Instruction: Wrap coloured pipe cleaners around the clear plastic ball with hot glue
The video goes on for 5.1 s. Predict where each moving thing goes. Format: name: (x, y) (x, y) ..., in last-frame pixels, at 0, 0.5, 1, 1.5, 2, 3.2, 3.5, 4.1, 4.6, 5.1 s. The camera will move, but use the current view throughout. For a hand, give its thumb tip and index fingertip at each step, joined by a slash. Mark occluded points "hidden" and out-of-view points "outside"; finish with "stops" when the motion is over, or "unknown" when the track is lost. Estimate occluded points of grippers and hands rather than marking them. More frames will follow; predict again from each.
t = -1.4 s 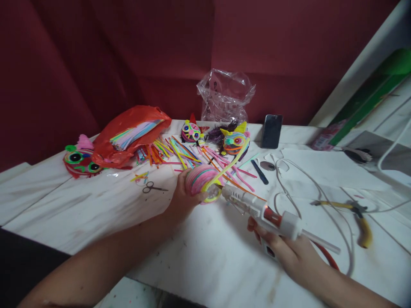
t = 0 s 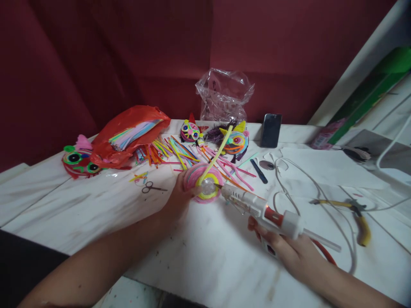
ball wrapped in pink and yellow pipe cleaners: (202, 182) (205, 184) (203, 184) (201, 180) (203, 182) (206, 187) stops
white hot glue gun: (263, 213) (261, 212) (262, 212) (295, 166) (275, 183) (272, 185) stops
left hand: (202, 187)/(195, 170) (206, 192)/(198, 172) (205, 192)/(196, 171) (201, 185)/(192, 167) (203, 187)/(194, 169) (210, 199)/(196, 172) stops
right hand: (260, 226)/(251, 228) (257, 227)/(247, 229) (260, 225)/(250, 227) (290, 179)/(289, 175) (278, 188)/(276, 183) (222, 194)/(225, 198) stops

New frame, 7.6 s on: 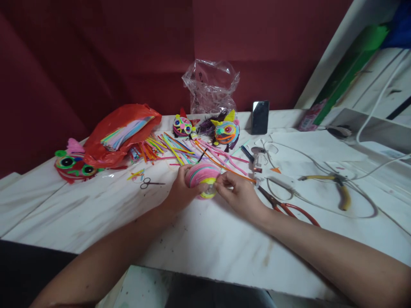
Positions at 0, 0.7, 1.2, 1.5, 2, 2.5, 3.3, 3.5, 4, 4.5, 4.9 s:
ball wrapped in pink and yellow pipe cleaners: (202, 178) (201, 177) (201, 178) (202, 178) (202, 179) (203, 182) (206, 184) (203, 179) (191, 168) stops
left hand: (207, 184)/(193, 167) (208, 186)/(192, 166) (206, 183)/(192, 165) (208, 187)/(192, 167) (210, 188)/(194, 166) (210, 190)/(195, 168) (210, 187)/(196, 169) (203, 180)/(193, 166) (189, 166)/(183, 158) (190, 168)/(187, 159) (189, 168)/(186, 159)
right hand: (217, 186)/(219, 189) (217, 186)/(219, 188) (217, 184)/(219, 187) (218, 184)/(219, 188) (217, 185)/(218, 188) (216, 188)/(215, 193) (229, 173)/(228, 180) (249, 152)/(247, 158) (286, 159)/(282, 165) (263, 175)/(264, 174) (269, 165)/(266, 166)

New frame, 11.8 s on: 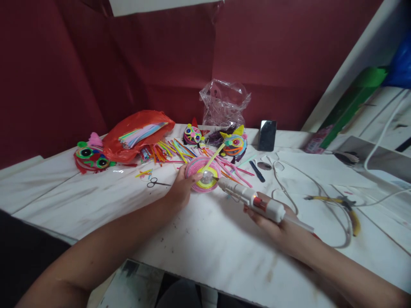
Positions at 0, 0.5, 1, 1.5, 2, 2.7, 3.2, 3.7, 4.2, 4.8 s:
right hand: (249, 210)/(247, 210) (250, 210)/(248, 211) (247, 211)/(247, 213) (249, 210)/(249, 213) (248, 210)/(250, 214) (247, 212)/(248, 215) (248, 210)/(251, 215) (249, 209)/(252, 214) (247, 211)/(247, 213) (249, 210)/(256, 216)

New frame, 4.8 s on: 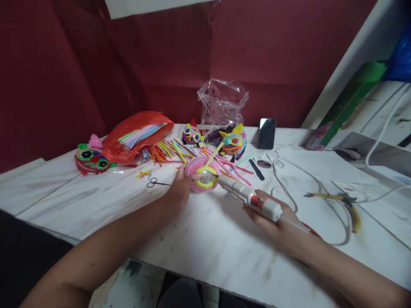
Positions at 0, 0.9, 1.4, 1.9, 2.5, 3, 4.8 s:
white hot glue gun: (250, 198) (248, 199) (250, 197) (247, 200) (245, 202) (248, 201) (268, 184)
left hand: (202, 172)/(194, 163) (208, 180)/(200, 168) (205, 176)/(197, 166) (201, 171)/(194, 164) (201, 171)/(194, 163) (201, 171)/(196, 164) (205, 177)/(196, 164)
right hand: (247, 208)/(255, 214) (244, 209)/(246, 211) (247, 208)/(248, 211) (245, 211)/(248, 215) (244, 211)/(249, 215) (245, 210)/(252, 215) (266, 185)/(268, 184)

